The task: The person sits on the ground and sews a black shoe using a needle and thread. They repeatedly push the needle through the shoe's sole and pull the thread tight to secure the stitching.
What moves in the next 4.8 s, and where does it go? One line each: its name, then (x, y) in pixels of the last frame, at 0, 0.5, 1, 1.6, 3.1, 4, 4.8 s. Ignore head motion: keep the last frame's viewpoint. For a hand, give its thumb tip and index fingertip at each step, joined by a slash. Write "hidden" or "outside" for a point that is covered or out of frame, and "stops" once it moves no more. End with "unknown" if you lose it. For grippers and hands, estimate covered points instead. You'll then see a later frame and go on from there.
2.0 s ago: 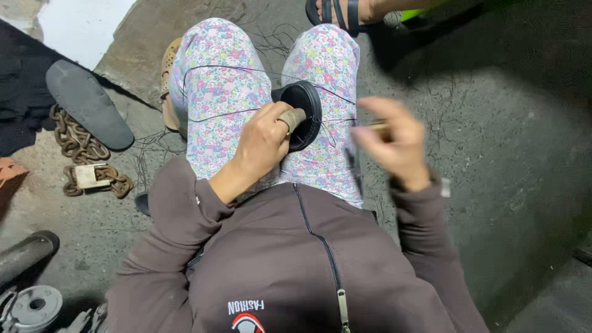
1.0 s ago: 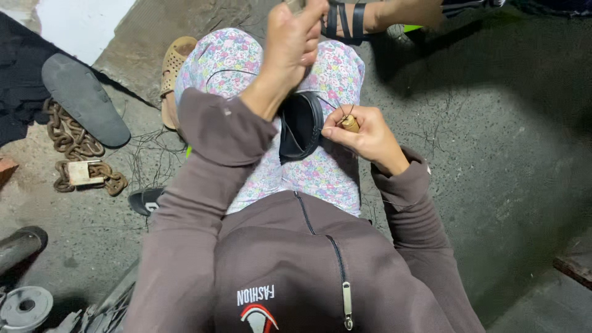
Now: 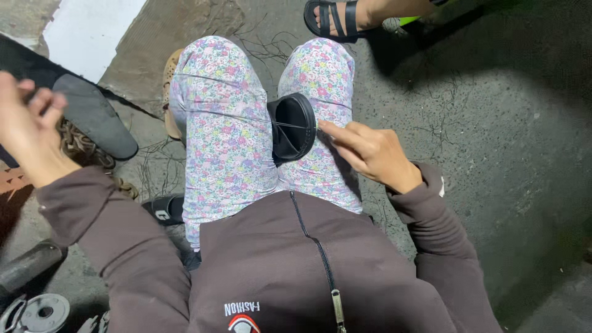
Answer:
wooden-handled sewing awl: (339, 138) (337, 134) (337, 131) (329, 126) (365, 134) (330, 141) (561, 152)
black sewing thread: (250, 118) (274, 123) (293, 126) (293, 126) (326, 128) (253, 130) (327, 135)
left hand: (14, 82)/(9, 81) (275, 98)/(270, 80) (307, 111)/(281, 102) (303, 112)/(283, 109) (289, 117)/(298, 114) (304, 132)/(304, 138) (289, 133)/(299, 122)
right hand: (338, 143)/(323, 125) (341, 141)/(321, 121) (353, 133)/(318, 121) (332, 127)/(314, 122) (365, 142)/(346, 126) (332, 148)/(327, 138) (538, 134)/(513, 161)

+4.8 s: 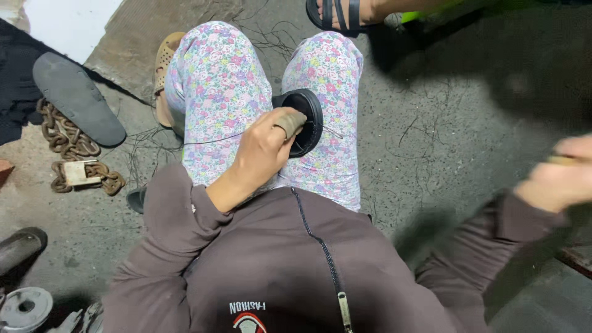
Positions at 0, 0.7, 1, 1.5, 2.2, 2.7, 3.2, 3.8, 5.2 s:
black shoe: (301, 121) (302, 121) (299, 124) (299, 124) (299, 124) (299, 124) (299, 124) (298, 124) (288, 131)
wooden-handled sewing awl: (561, 161) (350, 129) (349, 117) (347, 111) (376, 115) (346, 133) (344, 130) (344, 123) (328, 165)
black sewing thread: (331, 132) (326, 116) (291, 128) (290, 95) (286, 128) (244, 120) (272, 117) (297, 125) (190, 193)
left hand: (292, 128)/(303, 117) (304, 136)/(294, 132) (297, 155)/(287, 160) (328, 16)/(335, 54) (260, 90)/(265, 100) (55, 90)/(31, 117) (241, 95)/(238, 78) (311, 108)/(298, 94) (282, 169)/(284, 173)
right hand: (540, 142)/(512, 167) (330, 132)/(329, 121) (325, 129)/(326, 124) (321, 125)/(325, 127) (366, 120)/(354, 99) (346, 136)/(330, 118) (345, 134)/(326, 116) (350, 124)/(322, 118) (327, 172)/(316, 159)

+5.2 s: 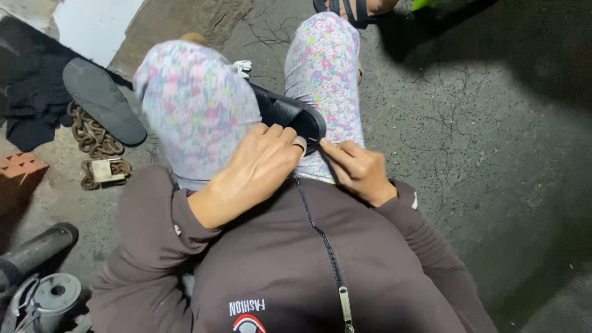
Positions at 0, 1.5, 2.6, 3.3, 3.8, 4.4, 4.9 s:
black shoe: (291, 117) (303, 122) stops
wooden-handled sewing awl: (333, 151) (336, 144) (341, 153) (351, 156) (336, 168) (326, 156) (511, 145)
black sewing thread: (199, 179) (231, 120) (235, 137) (315, 141) (247, 158) (243, 151) (341, 140)
left hand: (286, 154)/(288, 158) (299, 144)/(298, 149) (303, 147)/(303, 125) (308, 157)/(301, 148) (320, 153)/(315, 160) (303, 149)/(305, 149) (297, 143)/(298, 140)
right hand: (332, 158)/(320, 145) (335, 150)/(318, 135) (341, 161)/(319, 143) (330, 156)/(332, 151) (319, 173)/(317, 164) (325, 160)/(321, 154) (520, 135)/(508, 137)

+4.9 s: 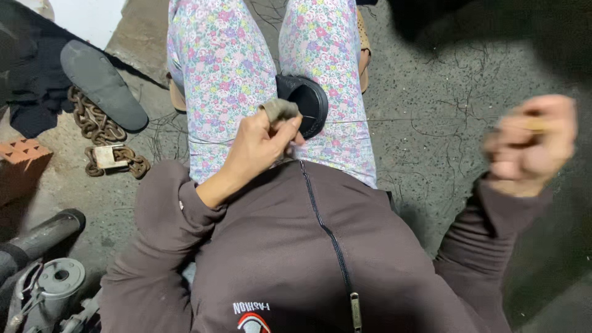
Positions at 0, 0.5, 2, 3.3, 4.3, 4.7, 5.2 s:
black shoe: (302, 105) (304, 105) (296, 117) (306, 115) (303, 115) (303, 106) (304, 103)
wooden-handled sewing awl: (535, 125) hidden (368, 125) (346, 126) (336, 118) (339, 121) (341, 121)
black sewing thread: (347, 121) (338, 128) (308, 105) (222, 96) (222, 96) (229, 119) (231, 122)
left hand: (299, 123)/(300, 121) (299, 124)/(300, 122) (321, 73)/(324, 71) (313, 107)/(299, 94) (320, 107)/(300, 98) (301, 141)/(296, 136) (304, 130)/(308, 106)

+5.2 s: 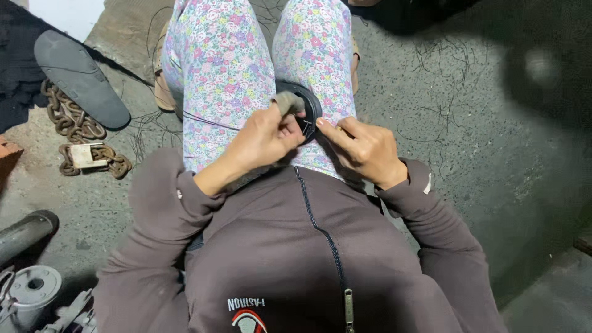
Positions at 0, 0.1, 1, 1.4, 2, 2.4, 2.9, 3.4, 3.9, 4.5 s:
wooden-handled sewing awl: (337, 130) (338, 130) (346, 154) (338, 144) (344, 135) (347, 130) (347, 117) (344, 119) (383, 133) (358, 139)
black sewing thread: (224, 126) (223, 126) (241, 118) (248, 117) (319, 120) (253, 108) (297, 113) (287, 106) (278, 109) (241, 103)
left hand: (299, 136)/(304, 113) (300, 136)/(303, 109) (321, 139)/(312, 142) (303, 131)/(303, 131) (290, 123)/(295, 114) (283, 125)/(302, 116) (317, 24)/(312, 31) outside/(313, 14) (117, 10)/(159, 27) (27, 32)/(6, 28)
right hand: (334, 134)/(318, 125) (338, 138)/(319, 126) (320, 156)/(324, 151) (333, 147)/(330, 137) (576, 168)/(591, 174) (329, 130)/(331, 108) (319, 128)/(323, 127) (320, 133)/(325, 133) (369, 133)/(357, 110) (351, 142)/(340, 121)

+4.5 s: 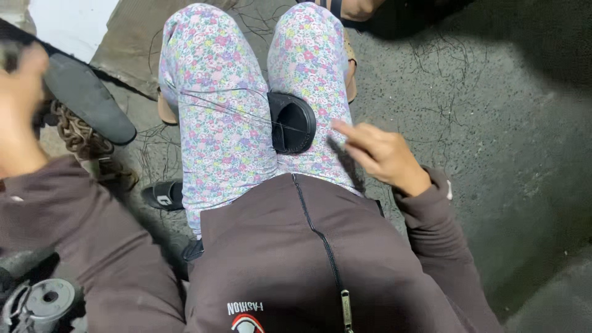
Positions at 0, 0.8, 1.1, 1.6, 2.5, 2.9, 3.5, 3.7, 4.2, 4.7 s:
black shoe: (292, 123) (294, 129) (295, 128) (296, 135) (304, 141) (291, 124) (290, 155) (291, 145) (300, 124) (298, 128)
wooden-handled sewing awl: (353, 145) (338, 134) (340, 135) (331, 142) (336, 152) (327, 149) (367, 171) (359, 171) (352, 166) (327, 157)
black sewing thread: (240, 112) (216, 105) (216, 105) (216, 105) (226, 98) (219, 70) (207, 162) (213, 162) (233, 148) (232, 149)
left hand: (33, 57)/(14, 53) (299, 118)/(284, 113) (305, 118)/(287, 110) (312, 124)/(298, 121) (308, 158)/(315, 157) (292, 142)/(292, 117) (281, 158)/(282, 145) (286, 163)/(279, 164) (315, 152)/(307, 154) (303, 146)/(302, 149)
right hand: (347, 148)/(335, 128) (342, 139)/(317, 127) (347, 138)/(320, 130) (334, 148)/(319, 140) (328, 155)/(322, 140) (325, 152)/(316, 138) (358, 180)/(341, 160) (341, 180)/(338, 154) (325, 165)/(326, 158) (329, 166)/(322, 152)

